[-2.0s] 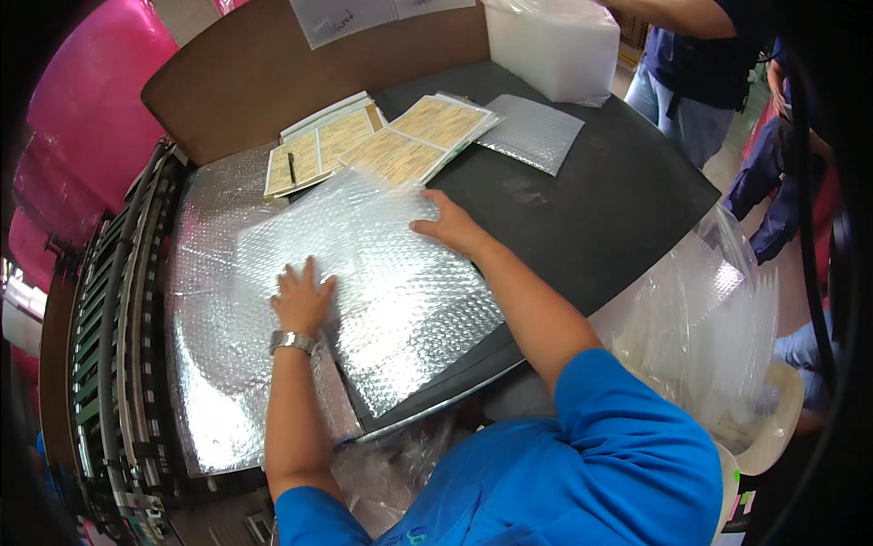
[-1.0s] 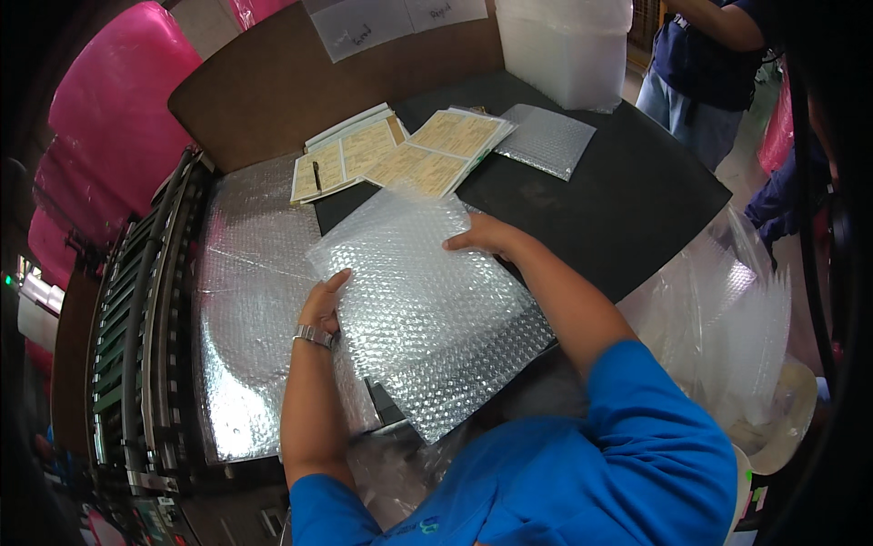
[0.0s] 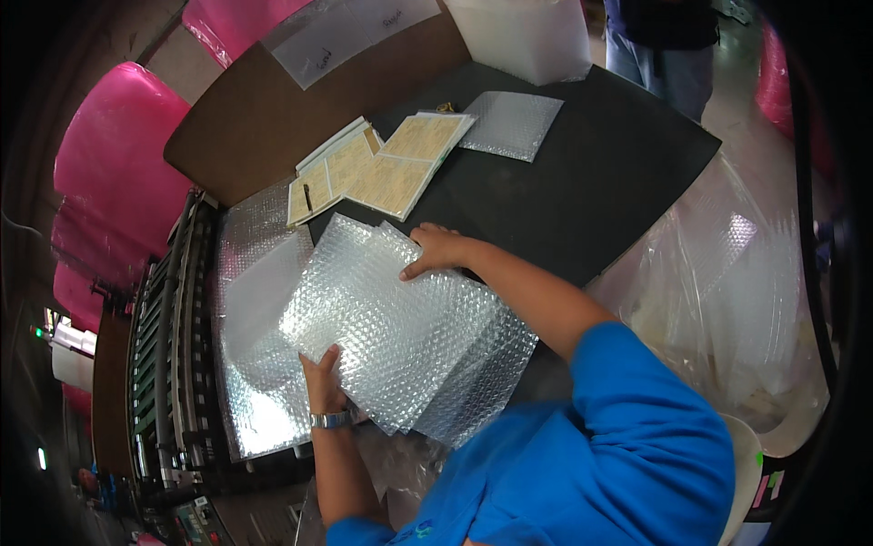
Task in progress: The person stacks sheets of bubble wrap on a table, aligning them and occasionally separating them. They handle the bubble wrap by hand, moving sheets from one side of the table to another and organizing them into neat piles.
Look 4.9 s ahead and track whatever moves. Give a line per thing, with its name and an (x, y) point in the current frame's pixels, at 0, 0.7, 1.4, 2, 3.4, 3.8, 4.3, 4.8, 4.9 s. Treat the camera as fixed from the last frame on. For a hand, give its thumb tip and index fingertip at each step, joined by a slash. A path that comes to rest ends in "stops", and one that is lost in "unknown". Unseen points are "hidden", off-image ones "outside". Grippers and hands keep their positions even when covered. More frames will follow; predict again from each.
stack of clear bubble wrap sheets: (398, 328) (318, 222) (363, 244) (395, 255) (335, 266) (368, 280) (301, 300) (249, 291) (244, 292)
left hand: (339, 351)/(315, 332) (317, 347)/(286, 322) (349, 317)/(310, 294) (368, 331)/(347, 310) (327, 348)/(305, 327) (376, 349)/(352, 336) (291, 346)/(308, 326) (291, 347)/(260, 359) (287, 351)/(256, 367)
right hand: (407, 282)/(416, 240) (442, 256)/(447, 140) (464, 224)/(465, 154) (478, 241)/(466, 175) (411, 243)/(413, 102) (424, 262)/(425, 220) (439, 267)/(434, 243) (439, 270)/(435, 251) (439, 271)/(435, 253)

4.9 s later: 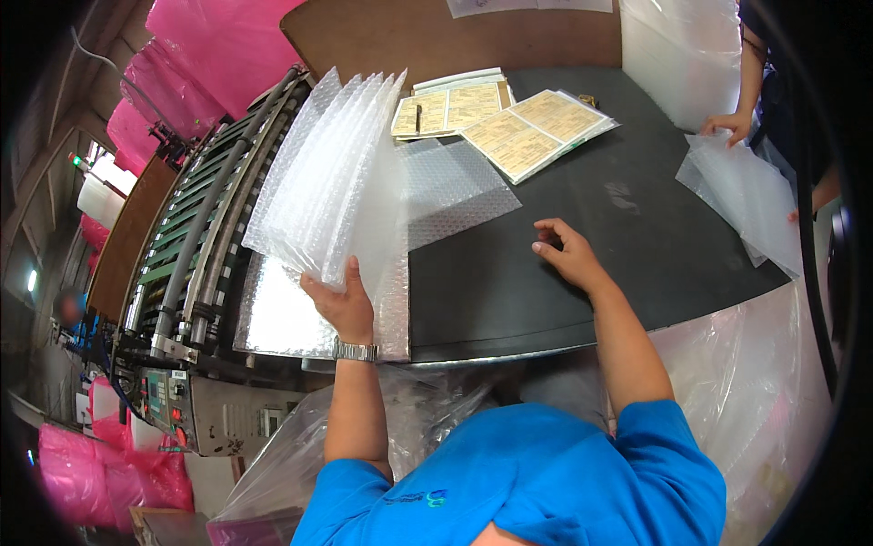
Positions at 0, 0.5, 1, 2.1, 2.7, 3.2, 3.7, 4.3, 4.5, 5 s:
stack of clear bubble wrap sheets: (334, 177) (325, 191) (321, 194) (495, 243) (778, 393) (767, 343) (776, 310) hidden hidden hidden
stack of clear bubble wrap sheets: (447, 191) (447, 191) (447, 191) (447, 191) (447, 191) (447, 191) (447, 191) (419, 192) (416, 191) (417, 201)
left hand: (354, 257)/(309, 260) (344, 273)/(306, 273) (317, 259)/(316, 246) (461, 338)/(478, 310) (519, 352)/(515, 320) (522, 355)/(518, 323) (523, 357)/(518, 325) (357, 212)/(334, 197) (370, 205)/(338, 199) (374, 202)/(363, 214)
right hand: (536, 247)/(538, 228) (536, 252)/(537, 231) (536, 252)/(536, 233) (560, 281)/(563, 241) (787, 406)/(789, 421) (767, 339)/(776, 347) (763, 304)/(788, 300) (493, 190)/(516, 172) (489, 199)/(506, 179) (483, 216)/(483, 203)

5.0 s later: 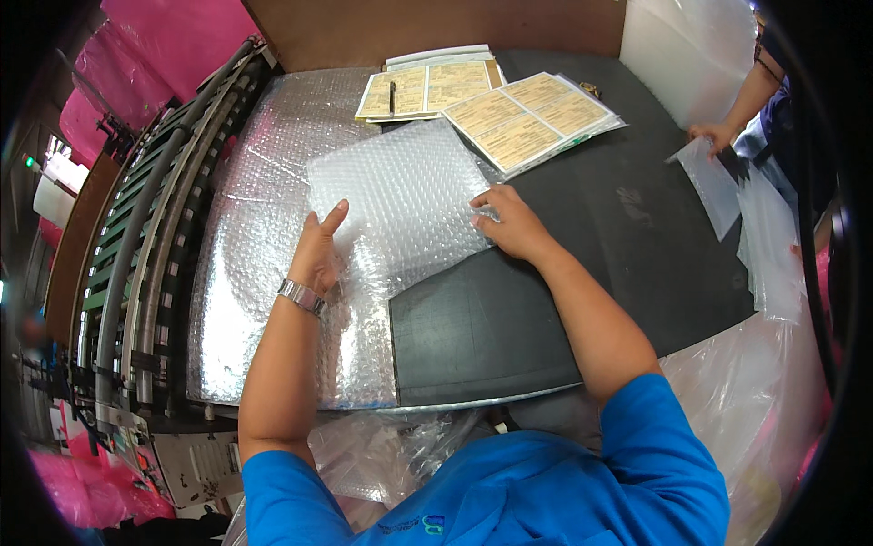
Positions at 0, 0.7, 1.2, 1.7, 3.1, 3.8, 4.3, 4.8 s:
stack of clear bubble wrap sheets: (400, 205) (411, 204) (440, 145) (445, 209) (470, 185) (463, 197) (403, 229) (444, 219)
single clear bubble wrap sheet: hidden hidden hidden (251, 189) (284, 226) (275, 216) (387, 234) hidden
left hand: (343, 203)/(327, 215) (369, 219)/(352, 210) (391, 222)/(358, 189) (308, 194)/(287, 173) (343, 235)/(339, 235) (254, 199)/(259, 194) (425, 248)/(424, 217) (305, 197)/(273, 165)
right hand: (477, 220)/(476, 204) (483, 207)/(501, 175) (506, 178)/(498, 157) (502, 201)/(499, 171) (514, 185)/(523, 164) (513, 190)/(522, 154) (442, 236)/(463, 179) (491, 198)/(503, 173)

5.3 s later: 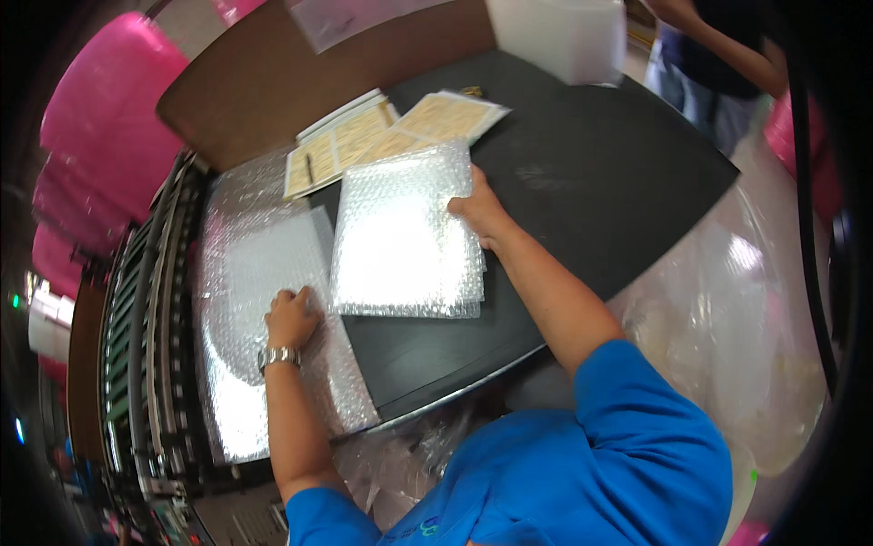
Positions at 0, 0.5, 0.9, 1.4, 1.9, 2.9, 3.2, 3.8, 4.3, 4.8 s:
stack of clear bubble wrap sheets: (406, 235) (522, 227) (506, 318) (491, 235) (434, 265) (274, 278) (285, 280) (396, 308) (391, 308) (398, 310)
single clear bubble wrap sheet: (282, 280) (435, 328) hidden hidden hidden hidden hidden hidden hidden hidden
left hand: (319, 310)/(308, 292) (391, 290)/(372, 260) (377, 310)/(377, 311) (429, 332)/(383, 274) (404, 333)/(382, 314) (309, 353)/(260, 369) (317, 356)/(270, 366) (377, 381)/(355, 370) (371, 380)/(353, 367) (373, 382)/(363, 371)
right hand: (452, 205)/(464, 167) (597, 231)/(592, 200) (579, 314)/(589, 270) (583, 274)/(631, 198) (511, 268)/(511, 203) (496, 284)/(487, 260) (495, 285)/(489, 262) (505, 220)/(496, 201) (488, 237)/(493, 226) (478, 268)/(463, 255)

